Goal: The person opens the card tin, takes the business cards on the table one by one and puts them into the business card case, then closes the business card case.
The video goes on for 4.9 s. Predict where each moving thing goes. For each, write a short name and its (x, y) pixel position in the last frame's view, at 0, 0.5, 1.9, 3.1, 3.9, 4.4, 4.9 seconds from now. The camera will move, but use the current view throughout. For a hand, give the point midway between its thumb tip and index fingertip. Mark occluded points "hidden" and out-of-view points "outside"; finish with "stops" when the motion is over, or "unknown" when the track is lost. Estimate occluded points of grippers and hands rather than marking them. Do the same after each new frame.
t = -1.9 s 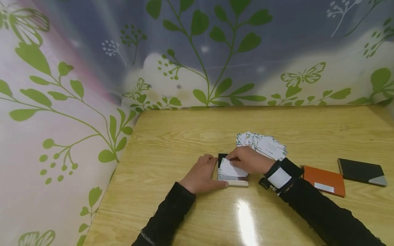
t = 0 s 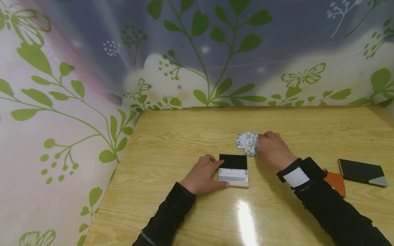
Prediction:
white floral business card: (259, 144) (263, 144) (234, 163) (230, 174) (233, 174) stops
white floral business card: hidden hidden (272, 150) (272, 150) (261, 147) (260, 148) (262, 154)
right hand: (255, 146) (262, 152) (233, 152) (227, 168) (260, 147) (256, 153) (256, 155)

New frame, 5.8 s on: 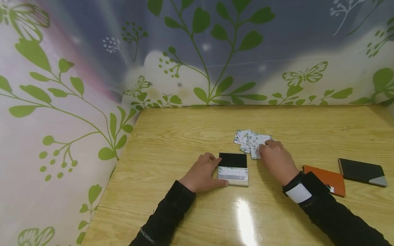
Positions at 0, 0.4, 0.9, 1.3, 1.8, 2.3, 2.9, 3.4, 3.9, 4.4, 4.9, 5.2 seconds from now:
white floral business card: (253, 153) (249, 154) (235, 166) (232, 168) (228, 173) (233, 172) (233, 172) (233, 172) (233, 172) (233, 172) hidden hidden
white floral business card: hidden hidden (267, 148) (267, 148) (267, 148) (261, 143) (262, 148) (255, 134) (233, 157) (233, 160) (235, 165) (233, 168)

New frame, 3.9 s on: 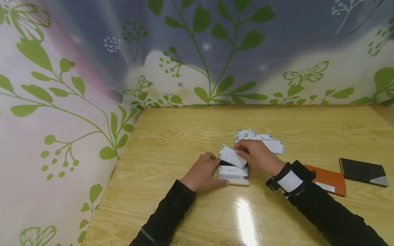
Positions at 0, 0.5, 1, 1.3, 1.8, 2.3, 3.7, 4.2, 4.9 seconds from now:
white floral business card: (233, 156) (234, 159) (235, 164) (234, 167) (229, 171) (233, 171) (233, 171) (233, 171) hidden
white floral business card: (272, 146) (272, 146) (272, 146) (272, 146) (272, 146) (266, 147) (244, 157) (241, 157) (230, 165)
right hand: (234, 149) (236, 153) (236, 156) (233, 160) (232, 166) (261, 148) (243, 149) (240, 151) (227, 157)

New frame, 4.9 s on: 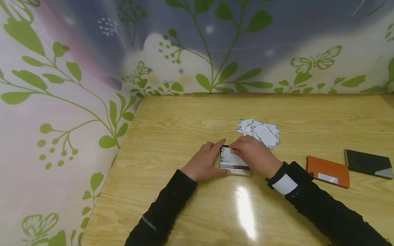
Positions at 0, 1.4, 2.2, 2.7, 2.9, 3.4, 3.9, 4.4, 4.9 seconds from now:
silver business card case: (235, 167) (235, 166) (213, 150) stops
orange business card case: (328, 172) (328, 172) (321, 169) (318, 169) (296, 168) (253, 170) (255, 170) (256, 171) (258, 166)
left hand: (226, 153) (226, 160) (208, 153) (206, 151) (207, 151) (225, 161) (237, 166) (238, 163) (240, 158)
right hand: (229, 148) (237, 159) (299, 162) (300, 165) (280, 163) (242, 165) (247, 166) (246, 160) (248, 141)

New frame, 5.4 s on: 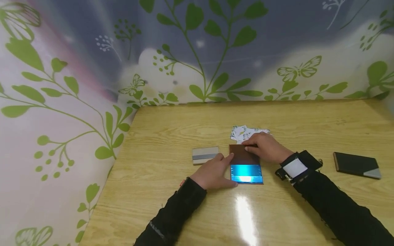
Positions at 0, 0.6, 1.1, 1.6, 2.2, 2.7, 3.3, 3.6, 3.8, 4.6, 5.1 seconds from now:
white floral business card: hidden (263, 142) (273, 138) (255, 144) (247, 159) (244, 169) stops
white floral business card: hidden hidden hidden hidden hidden hidden hidden hidden hidden (257, 140) (256, 128)
right hand: (242, 144) (257, 132) (267, 125) (249, 129) (244, 150) (238, 162) (239, 165) (239, 157) (246, 144) (255, 133) (255, 122)

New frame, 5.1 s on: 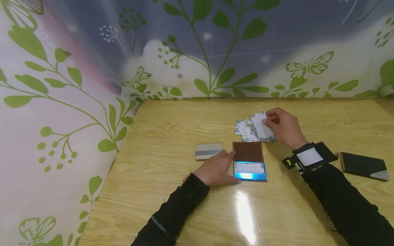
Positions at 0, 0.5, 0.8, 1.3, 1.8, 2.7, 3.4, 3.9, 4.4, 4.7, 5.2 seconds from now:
white floral business card: (262, 126) (249, 152) (252, 157) (250, 164) (249, 166) (244, 167) (249, 168) stops
white floral business card: hidden hidden (264, 130) (264, 130) (264, 130) (264, 130) (260, 132) (261, 134) (265, 131) (261, 131) (249, 157)
right hand: (261, 119) (244, 144) (245, 148) (242, 158) (242, 161) (244, 165) (258, 136) (263, 144) (269, 134) (263, 129) (249, 149)

